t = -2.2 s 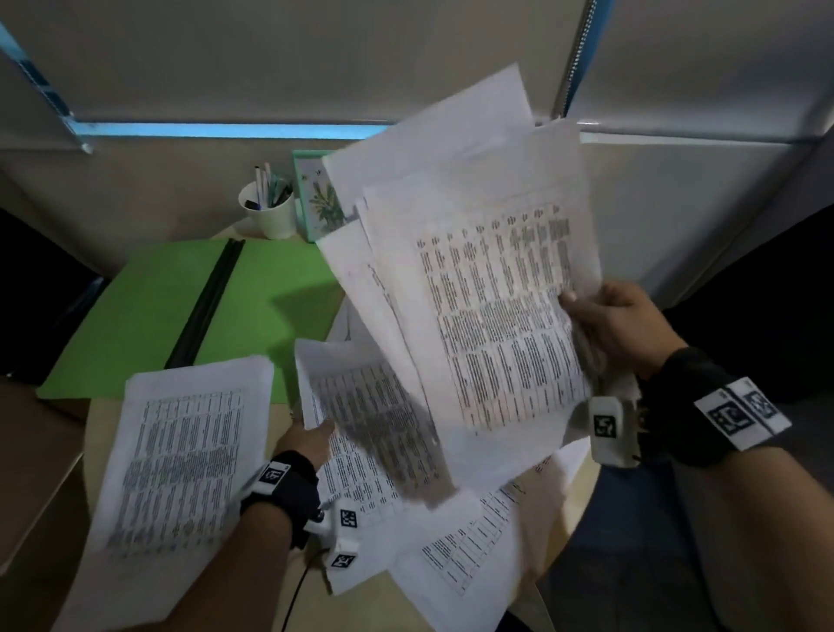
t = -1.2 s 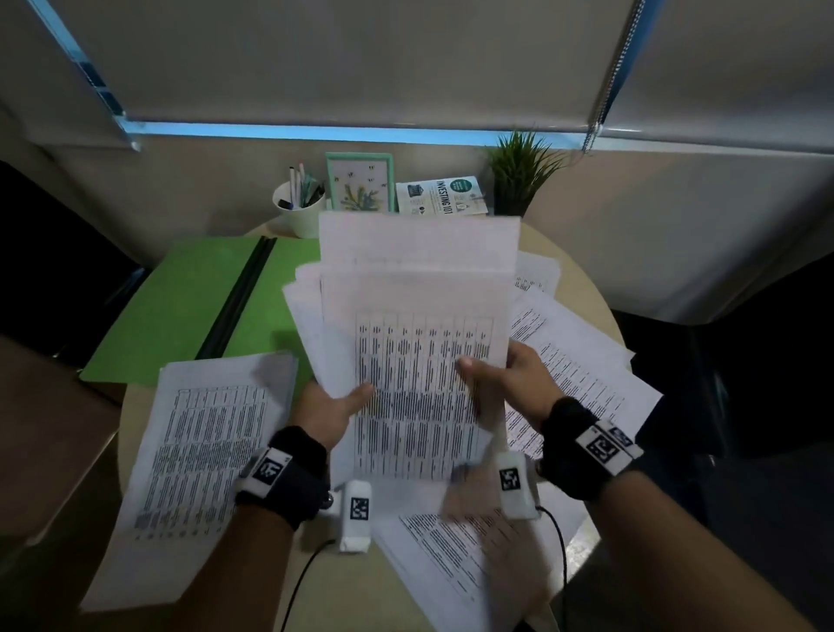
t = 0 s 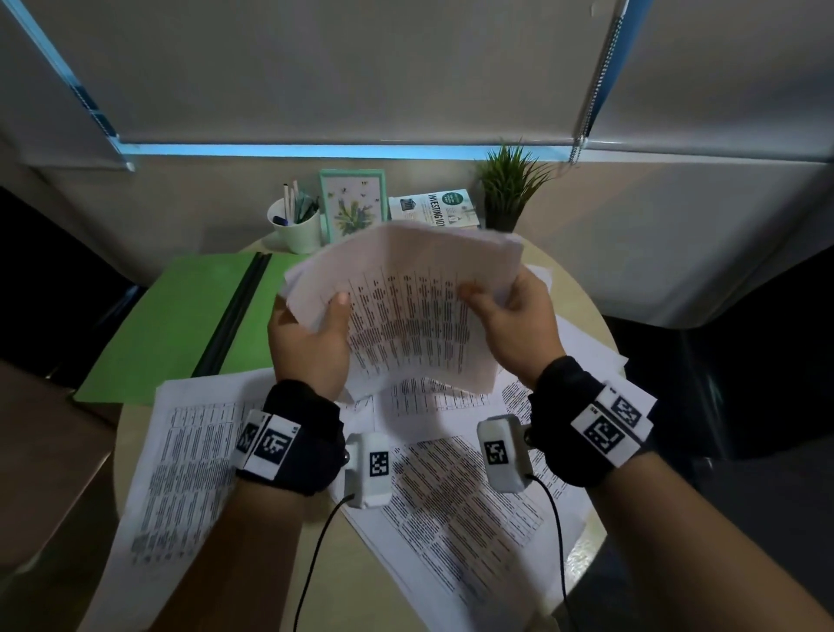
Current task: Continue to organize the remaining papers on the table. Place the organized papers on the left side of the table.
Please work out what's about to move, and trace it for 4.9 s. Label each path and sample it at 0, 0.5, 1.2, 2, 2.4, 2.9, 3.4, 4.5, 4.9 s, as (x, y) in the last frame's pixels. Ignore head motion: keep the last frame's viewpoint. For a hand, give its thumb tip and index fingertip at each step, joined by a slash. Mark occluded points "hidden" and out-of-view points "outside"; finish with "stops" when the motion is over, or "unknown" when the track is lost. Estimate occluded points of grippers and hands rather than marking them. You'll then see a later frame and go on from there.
stack of printed papers: (407, 313) (426, 311) (435, 300) (237, 396) (198, 476) (206, 481) (197, 488) (190, 492) (190, 492)
printed paper sheet: (424, 404) (424, 404) (424, 404) (424, 404) (424, 404) (424, 404) (424, 404) (424, 404) (390, 352)
left hand: (342, 292)/(319, 274) (369, 297)/(350, 280) (357, 290)/(338, 277) (181, 348)/(150, 323) (160, 444)/(147, 419) (171, 456)/(132, 425) (169, 439)/(116, 415) (398, 400)/(349, 364) (337, 410)/(303, 408)
right hand: (464, 284)/(469, 265) (477, 301)/(474, 295) (506, 305)/(503, 293) (285, 356)/(300, 334) (236, 437)/(266, 415) (230, 447)/(260, 440) (244, 435)/(271, 425) (566, 445)/(634, 441) (590, 408)/(602, 404)

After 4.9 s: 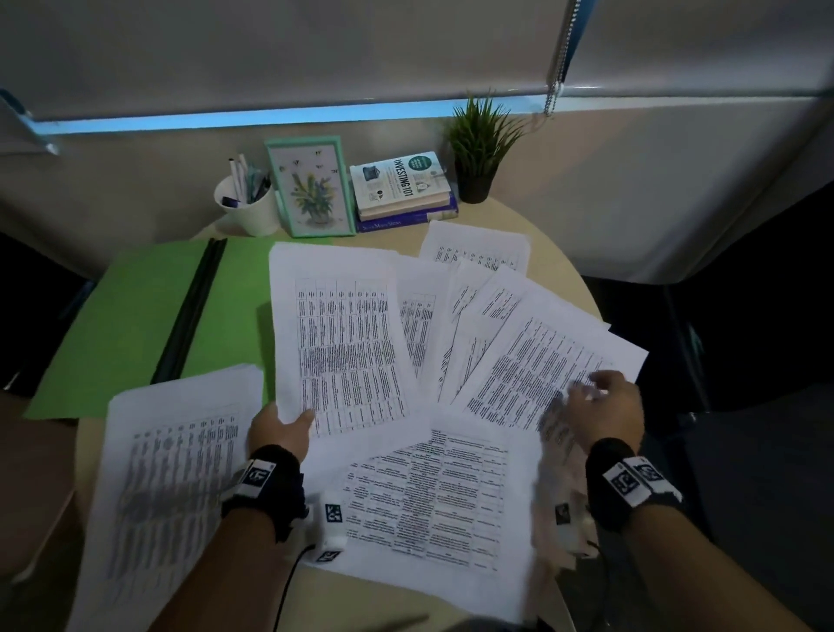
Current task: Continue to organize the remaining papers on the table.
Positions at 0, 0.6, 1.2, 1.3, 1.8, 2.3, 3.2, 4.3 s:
stack of printed papers: (424, 495) (410, 457) (418, 333) (430, 326) (382, 335) (365, 407) (285, 378) (294, 408)
printed paper sheet: (349, 354) (235, 378) (306, 426) (313, 433) (289, 430) hidden hidden hidden
left hand: (310, 406)/(275, 406) (218, 451)/(209, 446) (299, 493)/(297, 469) (304, 502)/(299, 478) (306, 466)/(306, 455) (321, 437)/(295, 419) (200, 362)/(198, 346) (227, 414)/(211, 378)
right hand: (573, 383)/(586, 377) (443, 410)/(447, 416) (468, 317)/(474, 328) (478, 312)/(483, 324) (440, 307)/(438, 311) (403, 391)/(415, 374) (358, 357)/(352, 344) (358, 454)/(357, 436)

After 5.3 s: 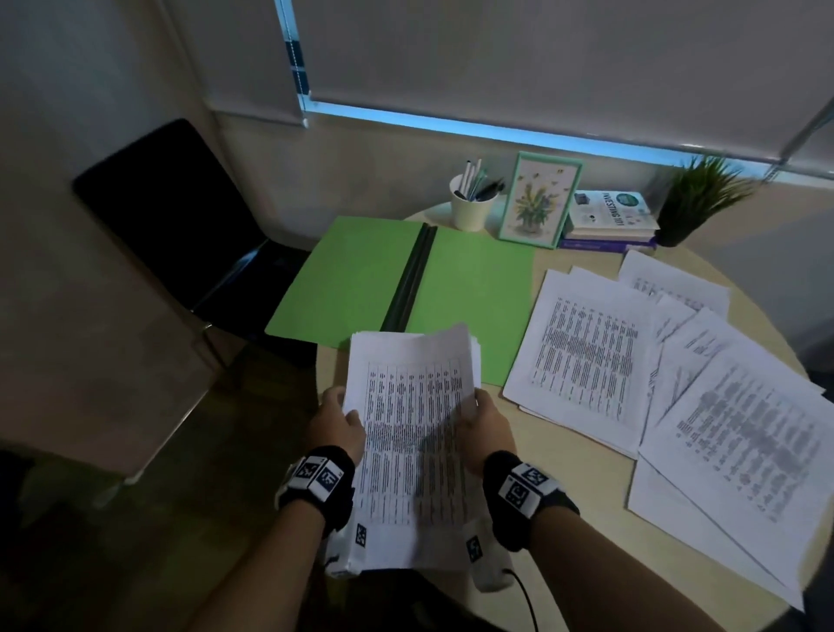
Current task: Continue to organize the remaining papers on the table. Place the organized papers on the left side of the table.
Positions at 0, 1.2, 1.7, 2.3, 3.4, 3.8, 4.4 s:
stack of printed papers: (582, 352) (582, 352) (582, 352) (562, 358) (575, 333) (568, 240) (594, 382)
printed paper sheet: (743, 443) (743, 443) (743, 443) (724, 437) (717, 372) (663, 385) hidden
left hand: (350, 414)/(345, 391) (440, 336)/(422, 302) (582, 387)/(513, 340) (562, 361)/(546, 356) (564, 354)/(548, 356) (560, 295)/(552, 285) (576, 395)/(563, 400)
right hand: (465, 413)/(467, 399) (561, 388)/(555, 381) (746, 446)/(745, 442) (778, 467)/outside (801, 388)/(797, 390) (740, 407)/(729, 404) (719, 369)/(679, 380)

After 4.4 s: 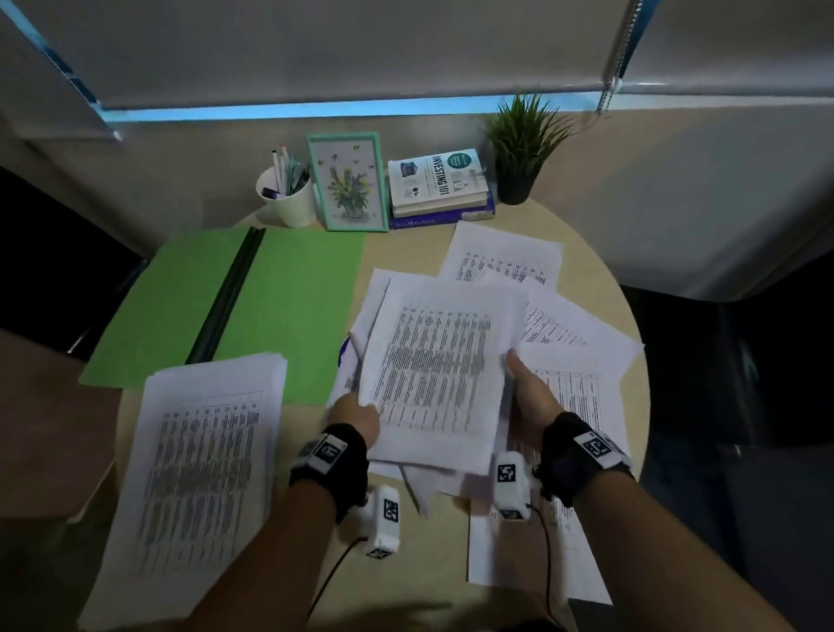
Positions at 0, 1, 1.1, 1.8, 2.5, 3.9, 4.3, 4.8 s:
stack of printed papers: (434, 371) (438, 366) (439, 374) (412, 346) (285, 372) (182, 481) (182, 487) (196, 481)
left hand: (369, 405)/(367, 408) (370, 402)/(367, 400) (370, 410)/(366, 404) (379, 353)/(352, 341) (211, 361)/(222, 338) (130, 466)/(125, 478) (131, 473)/(129, 457) (152, 436)/(125, 399)
right hand: (502, 355)/(478, 369) (496, 381)/(499, 396) (519, 363)/(490, 383) (471, 361)/(478, 361) (335, 375)/(338, 360) (235, 444)/(254, 425) (224, 457)/(260, 433) (257, 424)/(293, 404)

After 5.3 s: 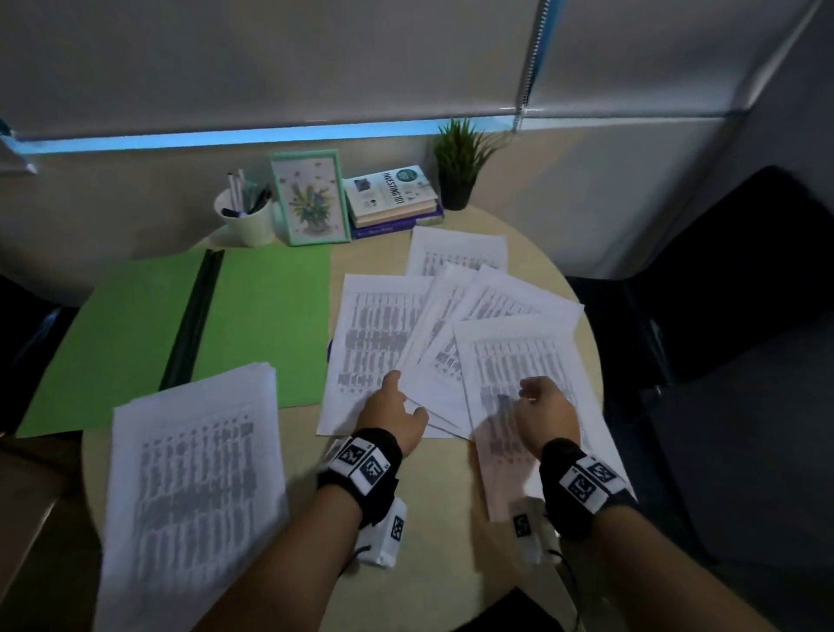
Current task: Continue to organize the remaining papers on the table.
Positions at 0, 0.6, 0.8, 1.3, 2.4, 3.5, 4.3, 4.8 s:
stack of printed papers: (528, 397) (563, 389) (558, 372) (493, 398) (392, 444) (432, 393) (366, 324) (310, 363)
left hand: (420, 403)/(395, 367) (456, 398)/(409, 353) (450, 387)/(432, 377) (494, 380)/(451, 390) (373, 452)/(349, 460) (352, 385)/(355, 425) (317, 359)/(309, 353) (262, 378)/(252, 359)
right hand: (520, 396)/(523, 384) (600, 403)/(615, 399) (600, 379)/(605, 379) (531, 391)/(538, 387) (508, 335)/(529, 317) (479, 324)/(482, 325) (414, 324)/(409, 314) (357, 379)/(367, 352)

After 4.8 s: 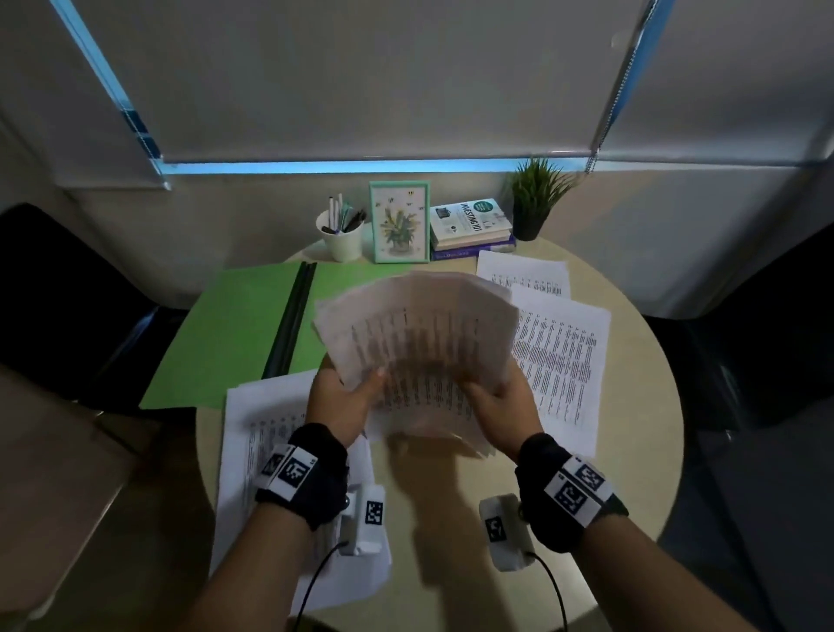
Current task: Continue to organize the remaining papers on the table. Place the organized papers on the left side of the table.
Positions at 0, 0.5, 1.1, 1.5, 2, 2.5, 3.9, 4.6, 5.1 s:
stack of printed papers: (420, 358) (419, 344) (435, 357) (362, 358) (287, 475) (289, 472) (301, 471) stops
stack of printed papers: (554, 365) (554, 365) (554, 365) (554, 365) (554, 365) (554, 365) (511, 380) (432, 370) (370, 347)
left hand: (382, 365)/(371, 349) (373, 356)/(363, 335) (381, 389)/(378, 368) (306, 371)/(303, 348) (234, 504)/(229, 483) (245, 500)/(221, 466) (455, 389)/(423, 377) (422, 377)/(418, 372) (341, 384)/(337, 373)
right hand: (461, 376)/(470, 353) (476, 375)/(475, 355) (485, 414)/(482, 393) (413, 379)/(437, 330) (344, 473)/(362, 426) (328, 463)/(358, 442) (570, 391)/(592, 369) (496, 394)/(509, 382) (429, 385)/(436, 388)

